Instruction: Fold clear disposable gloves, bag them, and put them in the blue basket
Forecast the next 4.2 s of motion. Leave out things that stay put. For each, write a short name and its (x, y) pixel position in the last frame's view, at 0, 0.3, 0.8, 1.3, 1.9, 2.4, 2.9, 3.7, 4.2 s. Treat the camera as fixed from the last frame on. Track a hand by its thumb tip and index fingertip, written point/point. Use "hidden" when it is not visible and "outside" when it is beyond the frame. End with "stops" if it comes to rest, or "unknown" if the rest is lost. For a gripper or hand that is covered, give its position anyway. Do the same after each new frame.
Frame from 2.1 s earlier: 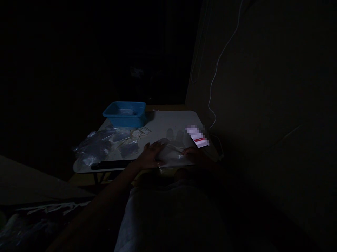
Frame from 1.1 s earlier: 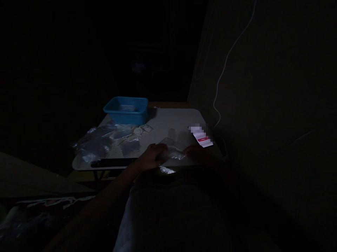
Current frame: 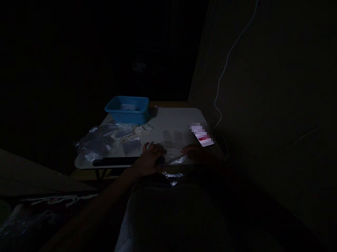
clear disposable glove: (174, 153) (173, 152) (174, 152) (173, 151) (175, 145) (171, 139) (169, 137) (168, 135) (166, 138)
left hand: (162, 166)/(166, 155) (163, 165)/(164, 151) (165, 163)/(166, 148) (164, 159)/(163, 141) (165, 152)/(170, 151) (161, 140)/(162, 135) (156, 136)/(156, 138) (157, 143)/(155, 136) (151, 144)/(152, 139)
right hand: (186, 155)/(184, 154) (184, 156)/(183, 155) (185, 155)/(183, 155) (184, 155)/(183, 155) (182, 146)/(182, 149) (182, 140)/(184, 144) (179, 135)/(179, 136) (179, 135)/(178, 130) (177, 138)/(175, 133)

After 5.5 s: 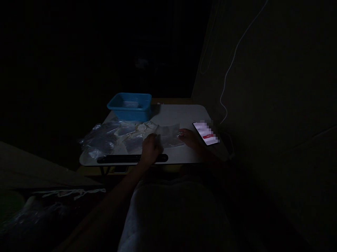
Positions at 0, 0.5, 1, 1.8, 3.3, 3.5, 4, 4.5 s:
right hand: (179, 137)/(177, 132) (180, 136)/(177, 133) (180, 136)/(179, 131) (165, 152)/(163, 142) (172, 138)/(172, 131) (175, 135)/(175, 127) (166, 138)/(165, 130) (168, 135)/(168, 128)

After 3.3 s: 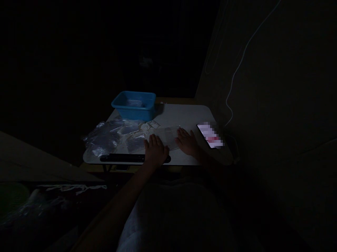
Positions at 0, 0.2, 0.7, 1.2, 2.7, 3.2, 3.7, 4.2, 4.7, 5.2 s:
right hand: (175, 139)/(175, 131) (178, 135)/(178, 128) (169, 138)/(168, 131) (171, 136)/(171, 128) (172, 135)/(171, 128) (172, 135)/(172, 128) (176, 134)/(176, 127) (170, 135)/(168, 127) (174, 137)/(174, 130) unknown

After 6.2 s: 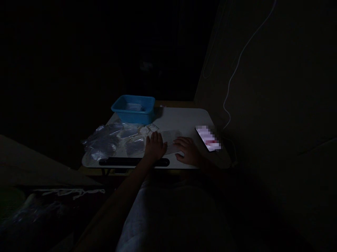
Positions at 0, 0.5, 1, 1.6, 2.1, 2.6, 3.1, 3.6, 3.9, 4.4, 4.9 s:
clear disposable glove: (169, 141) (169, 141) (172, 140) (169, 144) (172, 140) (176, 141) stops
left hand: (165, 143)/(159, 134) (164, 141)/(161, 133) (168, 150)/(171, 143) (162, 147)/(165, 144) (157, 132)/(156, 134) (166, 138)/(164, 135) stops
right hand: (176, 153)/(172, 146) (176, 151)/(177, 153) (180, 148)/(179, 147) (176, 142)/(174, 145) (181, 138)/(180, 142) unknown

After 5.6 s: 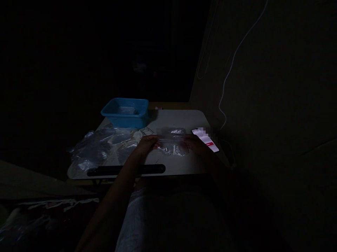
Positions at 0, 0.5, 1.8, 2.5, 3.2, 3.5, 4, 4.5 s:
left hand: (159, 140)/(160, 138) (158, 141)/(159, 144) (149, 138)/(147, 133) (167, 147)/(166, 138) (166, 147)/(168, 139) (172, 149)/(173, 140) (170, 149)/(168, 140) (161, 146)/(158, 138)
right hand: (182, 140)/(183, 142) (183, 140)/(183, 142) (183, 139)/(180, 134) (173, 151)/(173, 141) stops

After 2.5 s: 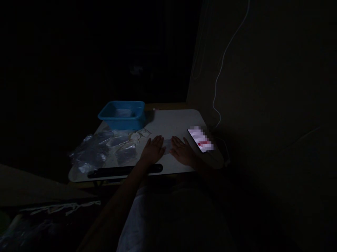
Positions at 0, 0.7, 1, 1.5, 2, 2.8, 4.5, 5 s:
left hand: (164, 147)/(163, 139) (163, 148)/(165, 139) (169, 149)/(170, 140) (168, 149)/(165, 140) (158, 147)/(156, 139) (158, 147)/(156, 138) unknown
right hand: (170, 150)/(170, 141) (170, 151)/(170, 141) (170, 150)/(170, 141) (170, 150)/(169, 141) (170, 150)/(170, 141) (173, 143)/(172, 142) (169, 137)/(166, 131) (171, 138)/(171, 139)

